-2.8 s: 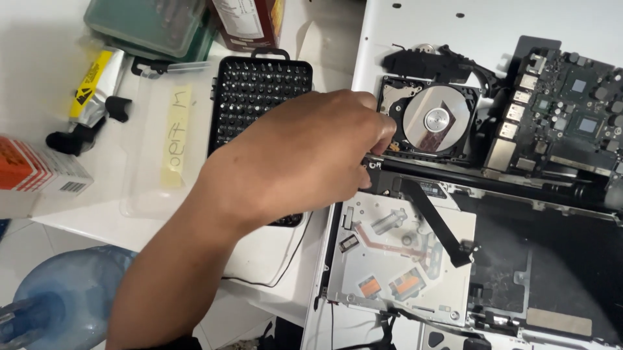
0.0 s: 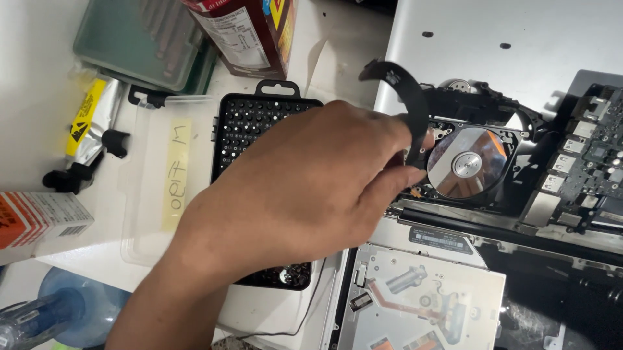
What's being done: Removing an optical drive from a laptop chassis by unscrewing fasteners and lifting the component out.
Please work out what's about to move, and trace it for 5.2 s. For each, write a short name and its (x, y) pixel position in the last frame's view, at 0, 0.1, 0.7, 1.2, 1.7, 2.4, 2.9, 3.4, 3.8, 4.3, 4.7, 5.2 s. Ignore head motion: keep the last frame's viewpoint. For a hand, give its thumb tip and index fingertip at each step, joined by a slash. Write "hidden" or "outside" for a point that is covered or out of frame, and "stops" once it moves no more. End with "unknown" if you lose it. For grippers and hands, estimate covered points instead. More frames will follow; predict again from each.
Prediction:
silver optical drive: (426, 303) (426, 303) (426, 303) (426, 303) (426, 303) (426, 303) (426, 303) (426, 303) (426, 303) (426, 303) (449, 319) (453, 320)
small black module with ribbon cable: (415, 131) (413, 127) (406, 157) (391, 170) (393, 172) (386, 187) stops
left hand: (415, 174)/(359, 190) (412, 170)/(361, 182) (395, 184)/(398, 140) (375, 192)/(396, 145) (389, 184)/(393, 152) (443, 290)/(453, 268) (435, 303)/(434, 232) outside/(441, 255) outside/(452, 255) outside/(513, 287) outside/(485, 335) outside/(507, 302)

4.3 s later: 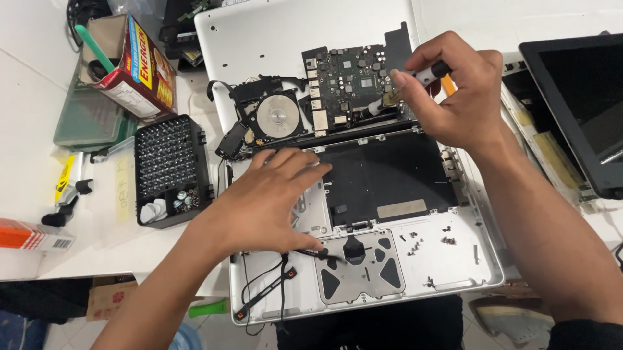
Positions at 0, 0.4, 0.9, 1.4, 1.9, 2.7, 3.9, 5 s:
precision screwdriver with taped handle: (389, 99) (393, 95) (395, 91) (388, 116) (388, 147) (391, 165) stops
silver optical drive: (306, 208) (310, 206) (313, 206) (312, 204) (308, 205) (275, 215) (278, 218) (285, 198)
left hand: (321, 250)/(330, 166) (326, 247)/(332, 204) (328, 248)/(336, 178) (323, 245)/(325, 199) (327, 254)/(318, 198) (304, 200)/(307, 202) (296, 198)/(303, 206) (276, 275)/(247, 217)
right hand: (396, 70)/(413, 70) (398, 68)/(415, 69) (403, 61)/(420, 62) (397, 107)/(411, 99) (407, 155)/(415, 148) (335, 240)/(329, 173) (319, 235)/(310, 211) (335, 219)/(329, 219)

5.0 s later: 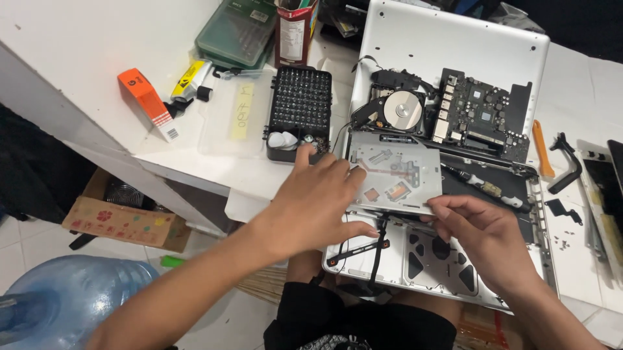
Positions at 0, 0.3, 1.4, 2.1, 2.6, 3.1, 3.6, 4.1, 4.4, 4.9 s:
precision screwdriver with taped handle: (489, 189) (489, 189) (489, 189) (489, 189) (489, 189) (489, 189) (499, 189) (510, 181) (521, 156) (394, 91)
silver optical drive: (394, 176) (396, 175) (400, 182) (418, 193) (445, 237) (412, 203) (394, 178) stops
left hand: (377, 236)/(361, 177) (375, 218)/(361, 184) (345, 207)/(359, 197) (357, 183)/(338, 190) (358, 188)/(344, 189) (357, 195)/(353, 183) (356, 200)/(354, 182) (363, 200)/(358, 184) (371, 217)/(376, 199) (368, 205)/(374, 191)
right hand: (438, 209)/(426, 209) (441, 214)/(429, 210) (456, 222)/(461, 218) (482, 260)/(494, 237) (589, 328)/(581, 286) (485, 303)/(466, 248) (504, 201)/(501, 176) (519, 195)/(505, 180) (552, 155)/(546, 142) (402, 76)/(412, 49)

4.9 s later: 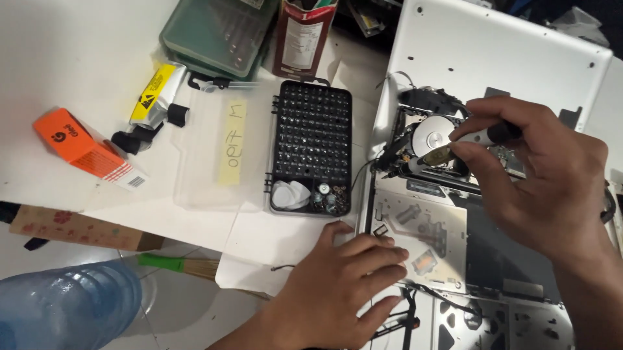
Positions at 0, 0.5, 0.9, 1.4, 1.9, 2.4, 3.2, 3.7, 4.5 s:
precision screwdriver with taped handle: (441, 155) (425, 150) (410, 154) (416, 145) (420, 143) (409, 147) (407, 146) (404, 151) (406, 157)
right hand: (457, 139)/(477, 104) (432, 147)/(455, 108) (409, 159)/(422, 142) (419, 150)/(416, 103) (389, 150)/(423, 112) (429, 158)/(415, 102) (404, 136)/(426, 112) (414, 140)/(413, 120) (400, 154)/(416, 147)

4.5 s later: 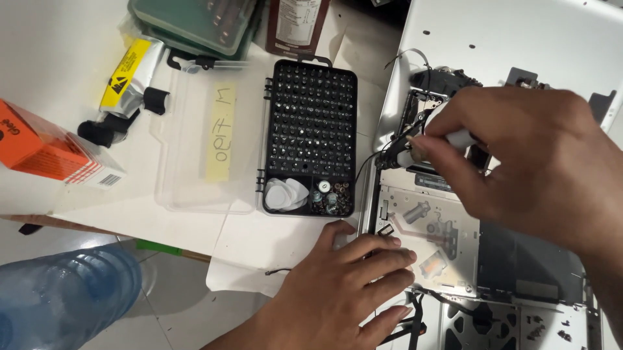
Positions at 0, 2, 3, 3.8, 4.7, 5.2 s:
precision screwdriver with taped handle: (422, 152) hidden (589, 318) outside (609, 340) outside
left hand: (411, 309)/(411, 278) (438, 309)/(441, 280) (438, 303)/(469, 277) outside (482, 320)/(507, 322) (490, 318)/(488, 326)

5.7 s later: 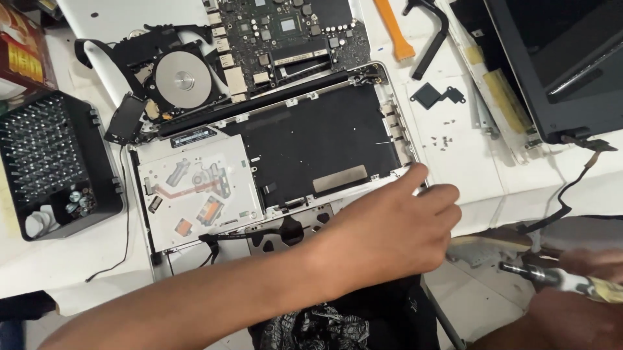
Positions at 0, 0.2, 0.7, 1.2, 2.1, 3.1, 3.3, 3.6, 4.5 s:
precision screwdriver with taped handle: (594, 288) (596, 297) (602, 284) (569, 267) (434, 274) (457, 193) (336, 131) (142, 131) (150, 134)
left hand: (411, 228)/(414, 233) (416, 239)/(410, 237) (426, 230)/(417, 240) (397, 206)/(435, 214) (290, 233)/(281, 233) (81, 324)/(152, 196) (151, 263)/(123, 233) (164, 269)/(159, 232) (166, 261)/(168, 232)
right hand: (613, 281)/(591, 279) (593, 271)/(582, 292) (557, 276)/(552, 292) (597, 295)/(616, 279) (461, 311)/(439, 277) (489, 164)/(515, 130) (344, 106)/(341, 117) (138, 124)/(139, 92) (144, 135)/(159, 118)

